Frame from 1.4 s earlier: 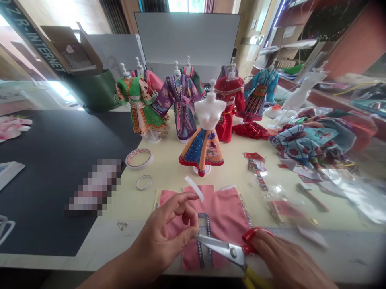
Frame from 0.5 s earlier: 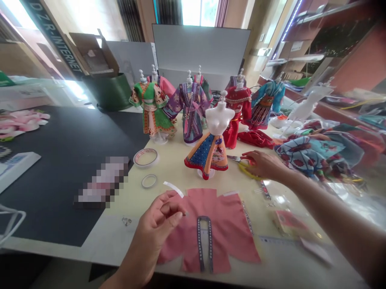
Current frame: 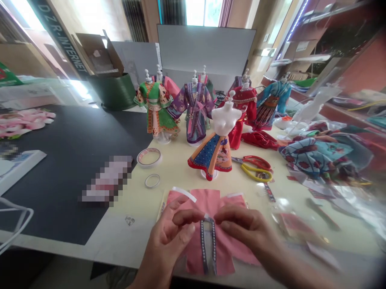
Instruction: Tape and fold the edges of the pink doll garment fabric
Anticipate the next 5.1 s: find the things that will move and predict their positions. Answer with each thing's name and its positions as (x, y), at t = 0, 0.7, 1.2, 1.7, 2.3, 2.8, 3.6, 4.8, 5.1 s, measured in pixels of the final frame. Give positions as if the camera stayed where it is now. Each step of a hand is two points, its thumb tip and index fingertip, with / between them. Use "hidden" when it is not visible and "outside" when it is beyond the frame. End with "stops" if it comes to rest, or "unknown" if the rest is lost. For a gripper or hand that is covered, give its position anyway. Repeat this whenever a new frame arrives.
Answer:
long white tape strip: (184, 193) (191, 204) hidden hidden hidden hidden hidden hidden hidden
short white tape piece: (208, 217) (217, 225) hidden hidden hidden hidden hidden hidden hidden
left hand: (194, 219)/(184, 199) (203, 237)/(197, 214) (209, 263)/(232, 259) (223, 244)/(229, 244) (222, 244)/(219, 242) (222, 242)/(221, 241) (223, 242)/(220, 243) (224, 233)/(222, 234) (225, 238)/(226, 237)
right hand: (222, 219)/(218, 222) (220, 226)/(226, 237) (228, 190)/(228, 193) (225, 188)/(226, 192) (224, 187)/(224, 190) stops

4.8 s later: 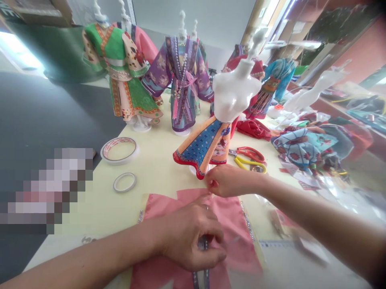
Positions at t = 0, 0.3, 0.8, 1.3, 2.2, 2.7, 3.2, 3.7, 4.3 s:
long white tape strip: hidden hidden hidden hidden (214, 238) (218, 286) outside (210, 285) (174, 263)
left hand: (221, 253)/(219, 254) (222, 259)/(223, 255) (221, 258)/(222, 254) (219, 256)/(213, 256) (211, 257)/(211, 264) outside outside (163, 263)/(172, 247) (160, 270)/(157, 268)
right hand: (218, 187)/(218, 192) (217, 189)/(215, 193) (214, 184)/(216, 185) (213, 185)/(216, 186) (231, 200)/(225, 205) (224, 259)/(228, 267) (223, 280)/outside (226, 276)/outside (194, 251)/(200, 259)

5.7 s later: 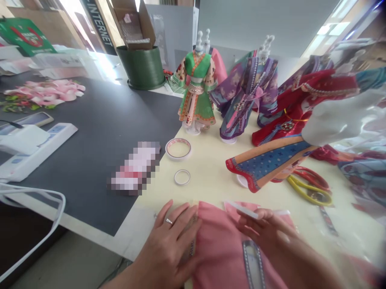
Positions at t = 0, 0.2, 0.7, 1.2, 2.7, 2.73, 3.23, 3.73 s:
long white tape strip: (242, 210) (222, 206) (207, 203) (205, 204) (202, 202) (202, 202) (204, 204) (206, 205)
left hand: (199, 248)/(205, 221) (195, 238)/(201, 217) (194, 236)/(200, 213) (194, 234)/(199, 214) (194, 233)/(198, 215) (194, 233)/(198, 215) (192, 233)/(198, 215) (195, 231)/(199, 214)
right hand: (269, 231)/(256, 217) (245, 223)/(232, 211) (229, 218)/(219, 211) (225, 220)/(218, 212) (224, 216)/(215, 213) (224, 216)/(215, 212) (223, 219)/(215, 214) (225, 216)/(216, 210)

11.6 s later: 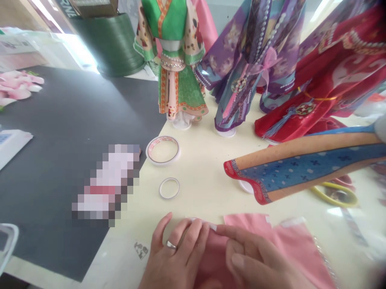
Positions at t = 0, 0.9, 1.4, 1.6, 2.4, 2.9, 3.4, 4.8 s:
left hand: (217, 270)/(208, 227) (213, 267)/(208, 229) (220, 271)/(212, 233) (225, 277)/(215, 233) (221, 284)/(205, 239) (219, 281)/(201, 237) (210, 274)/(191, 230) outside/(215, 245)

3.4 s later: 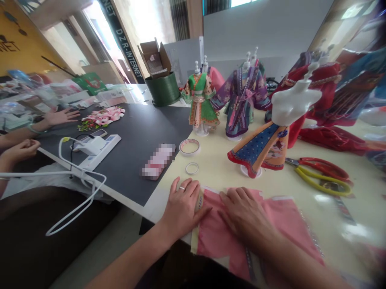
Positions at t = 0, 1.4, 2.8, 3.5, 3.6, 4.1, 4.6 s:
small thin tape roll: (192, 168) (192, 168) (222, 188) (254, 224) (253, 224) (250, 229) (250, 227)
left hand: (212, 205)/(203, 186) (215, 231)/(217, 194) (216, 195)/(218, 195) (263, 244)/(271, 250) (261, 244)/(269, 249) (256, 245)/(261, 252) (250, 241)/(261, 247)
right hand: (222, 207)/(222, 204) (237, 230)/(229, 209) (272, 233)/(261, 219) (282, 244)/(273, 238) (282, 244)/(272, 240) (277, 245)/(275, 255) (278, 250)/(275, 257)

